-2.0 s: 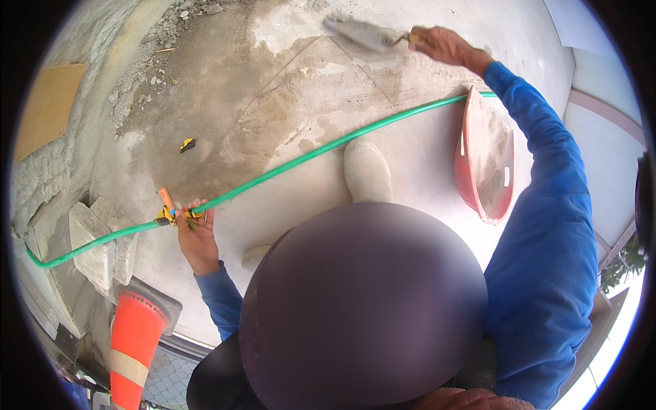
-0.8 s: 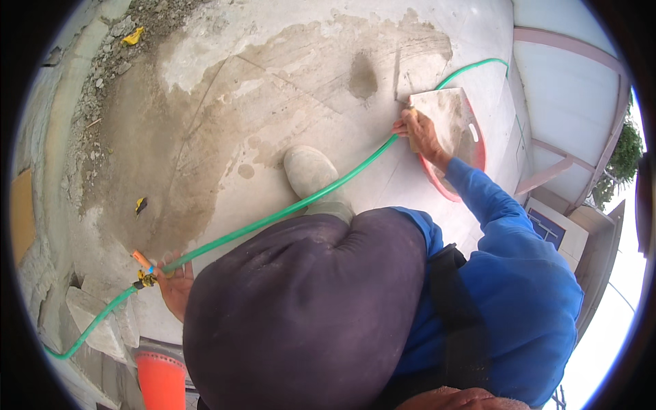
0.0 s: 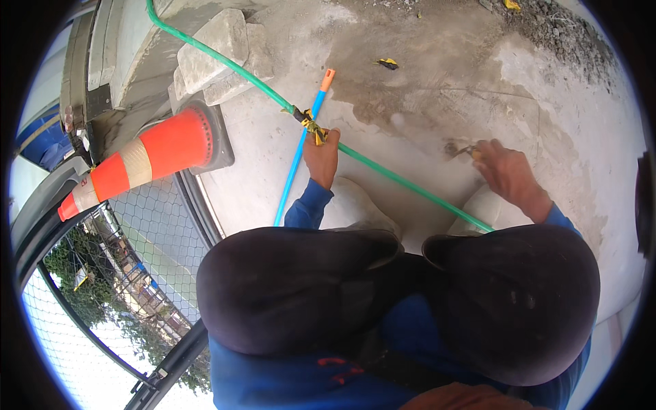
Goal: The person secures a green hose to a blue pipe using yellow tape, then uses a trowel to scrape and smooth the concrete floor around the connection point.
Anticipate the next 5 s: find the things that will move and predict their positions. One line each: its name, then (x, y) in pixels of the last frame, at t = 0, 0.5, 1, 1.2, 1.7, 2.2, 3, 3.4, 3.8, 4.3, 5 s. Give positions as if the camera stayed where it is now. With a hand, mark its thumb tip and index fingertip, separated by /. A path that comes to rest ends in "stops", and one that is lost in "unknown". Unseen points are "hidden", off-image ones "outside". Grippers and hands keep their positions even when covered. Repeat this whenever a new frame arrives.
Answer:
metal trowel with wooden handle: (454, 151) (437, 74) (457, 15) (402, 121) (429, 107) (495, 77) (455, 151) (568, 85) (383, 109) (365, 106) (415, 71)
left hand: (332, 128)/(328, 135) (341, 123)/(318, 123) (340, 124)/(324, 122) (335, 132)/(323, 134) (335, 136)/(319, 150) (330, 137)/(318, 152) (332, 144)/(327, 140) (332, 140)/(328, 138) (332, 138)/(316, 147) (333, 137)/(322, 151) (338, 150)/(323, 160)
right hand: (481, 165)/(483, 150) (470, 91)/(480, 80) (478, 36)/(493, 40) (427, 129)/(436, 117) (455, 119)/(463, 105) (511, 94)/(519, 99) (482, 166)/(492, 156) (573, 110)/(581, 117) (418, 117)/(420, 102) (399, 114)/(387, 91) (458, 89)/(447, 66)

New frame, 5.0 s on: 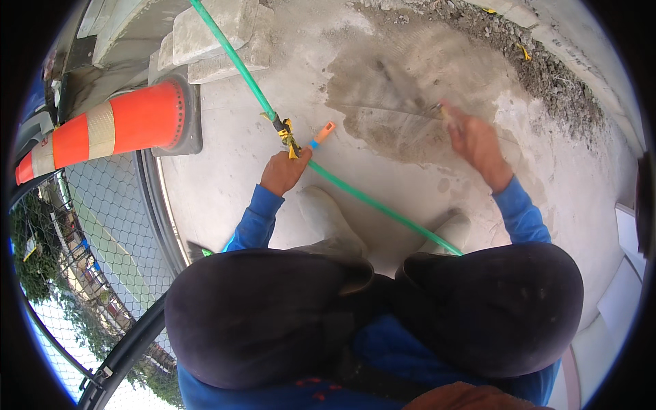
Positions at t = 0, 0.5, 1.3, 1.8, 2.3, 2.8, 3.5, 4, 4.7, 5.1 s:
metal trowel with wooden handle: (413, 98) (408, 100) (406, 99) (350, 116) (439, 70) (414, 61) (307, 83) (274, 71) (309, 44) (301, 21)
green hose with yellow-tied joint: (287, 136) (347, 76) (306, 125) (296, 136) (291, 140) (289, 143) (288, 142) (284, 146) (276, 150) (284, 145)
left hand: (313, 161)/(294, 169) (316, 143)/(305, 152) (324, 108)/(309, 117) (289, 106)/(289, 107) (291, 110)/(289, 114) (289, 118)/(288, 122) (289, 120)/(289, 124) (281, 126)/(283, 129) (273, 132)/(276, 134) (282, 125)/(284, 126)
right hand: (451, 124)/(446, 101) (445, 115)/(436, 93) (440, 127)/(435, 104) (384, 131)/(379, 111) (460, 97)/(462, 79) (442, 86)/(443, 62) (331, 96)/(334, 107) (288, 94)/(294, 105) (322, 67)/(321, 76) (320, 34)/(321, 44)

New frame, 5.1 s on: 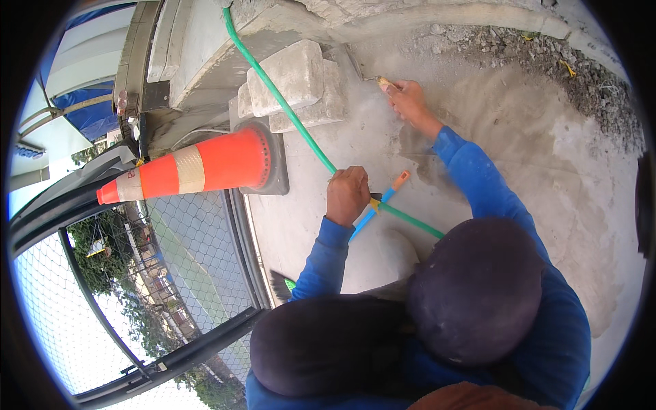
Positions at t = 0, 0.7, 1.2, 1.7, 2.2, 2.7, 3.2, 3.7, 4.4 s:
metal trowel with wooden handle: (364, 74) (453, 91) (407, 128) (504, 103) (487, 112) (466, 128) (480, 177) (464, 151) (456, 133)
green hose with yellow-tied joint: (364, 198) (359, 206) (365, 205) (366, 205) (363, 210) (367, 210) (384, 152) stops
left hand: (361, 177)/(363, 178) (362, 178)/(362, 181) (363, 173)/(366, 175) (363, 175)/(364, 178) (363, 176)/(365, 178) (367, 173)/(368, 175) (447, 176)/(442, 152) (511, 163)/(494, 165) (500, 154)/(490, 151)
right hand: (384, 86)/(386, 95) (480, 115)/(477, 119) (440, 141)/(439, 145) (536, 140)/(541, 118) (517, 153)/(516, 126) (505, 166)/(494, 143) (511, 214)/(500, 189) (501, 184)/(490, 164) (498, 172)/(489, 154)

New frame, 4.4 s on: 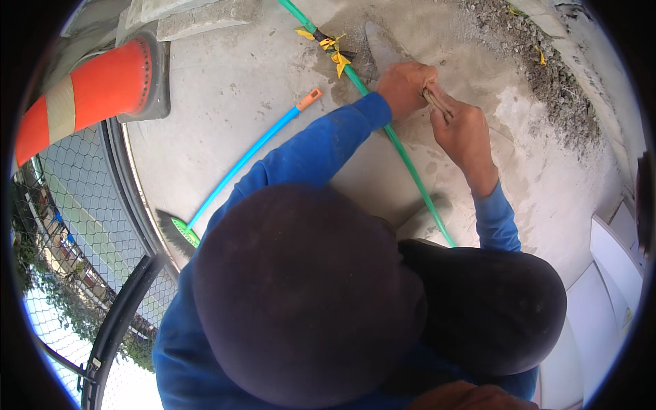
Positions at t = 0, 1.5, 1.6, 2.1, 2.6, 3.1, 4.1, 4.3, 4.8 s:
metal trowel with wooden handle: (395, 59) (382, 66) (402, 23) (466, 69) (395, 143) (373, 121) (314, 92) (358, 29) (272, 56)
green hose with yellow-tied joint: (332, 49) (332, 49) (332, 49) (332, 49) (297, 129) (277, 125) (258, 147) (252, 153) (253, 144)
left hand: (438, 95)/(429, 88) (430, 103)/(422, 90) (446, 60)/(442, 48) (357, 32)/(348, 7) (296, 68)/(271, 81) (285, 79)/(268, 81) (265, 91)/(248, 102) (263, 96)/(249, 109) (265, 93)/(251, 104)
right hand: (438, 113)/(432, 92) (434, 100)/(432, 82) (448, 66)/(448, 49) (488, 123)/(464, 115) (420, 153)/(430, 146) (402, 128)/(414, 119) (344, 100)/(361, 99) (387, 41)/(401, 47) (290, 57)/(306, 69)

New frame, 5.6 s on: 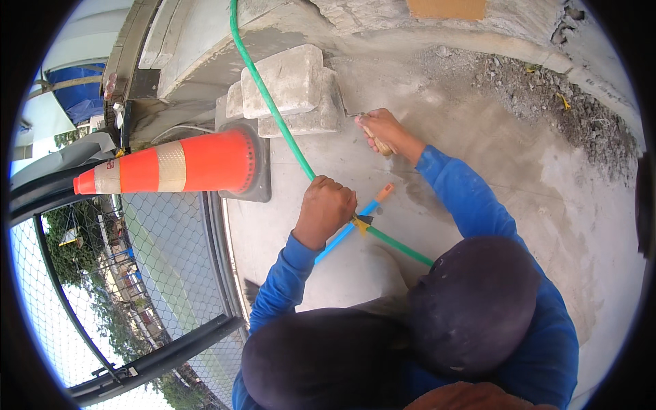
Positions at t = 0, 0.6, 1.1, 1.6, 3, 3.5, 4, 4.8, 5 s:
metal trowel with wooden handle: (347, 113) (480, 102) (500, 100) (460, 108) (492, 179) (483, 201) (483, 201) (483, 201) (491, 197)
green hose with yellow-tied joint: (354, 218) (350, 222) (362, 216) (370, 204) (374, 202) (373, 202) (395, 195) stops
left hand: (353, 196)/(343, 204) (351, 196)/(341, 205) (359, 190)/(348, 196) (364, 178)/(352, 183) (371, 179)/(359, 182) (376, 173)/(363, 176) (459, 148)/(473, 155) unknown
right hand: (358, 118)/(365, 127) (484, 122)/(479, 132) (512, 118)/(507, 129) (481, 126)/(486, 143) (526, 182)/(528, 179) (559, 155)/(558, 148) (475, 178)/(476, 172) (525, 189)/(531, 180) (522, 201)/(530, 190)

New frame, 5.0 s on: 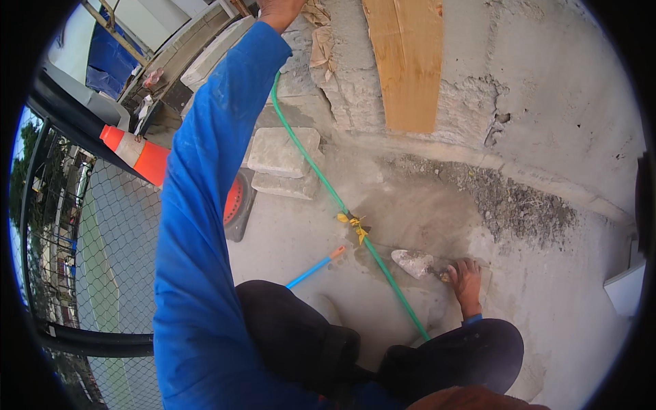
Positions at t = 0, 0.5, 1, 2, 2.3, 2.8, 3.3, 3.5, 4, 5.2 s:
metal trowel with wooden handle: (422, 266) (442, 245) (402, 226) (473, 202) (406, 221) (408, 265) (417, 291) (473, 256) (418, 214) (418, 190)
green hose with yellow-tied joint: (355, 223) (347, 226) (348, 226) (331, 240) (329, 241) (328, 242) (331, 241) (332, 239) (319, 246) (334, 238)
left hand: outside (347, 206)/(347, 193) (350, 180)/(341, 180) (326, 217)/(313, 221) (323, 216)/(310, 220) (321, 217)/(309, 221) (324, 218)/(310, 221) (327, 218)/(316, 218) (318, 209)/(308, 212) (333, 206)/(325, 209)
right hand: (449, 270)/(457, 262) (447, 256)/(446, 263) (407, 249)/(407, 251) (487, 215)/(478, 213) (428, 229)/(422, 229) (436, 269)/(430, 270) (442, 301)/(435, 301) (492, 275)/(485, 273) (443, 235)/(444, 239) (431, 203)/(433, 193)

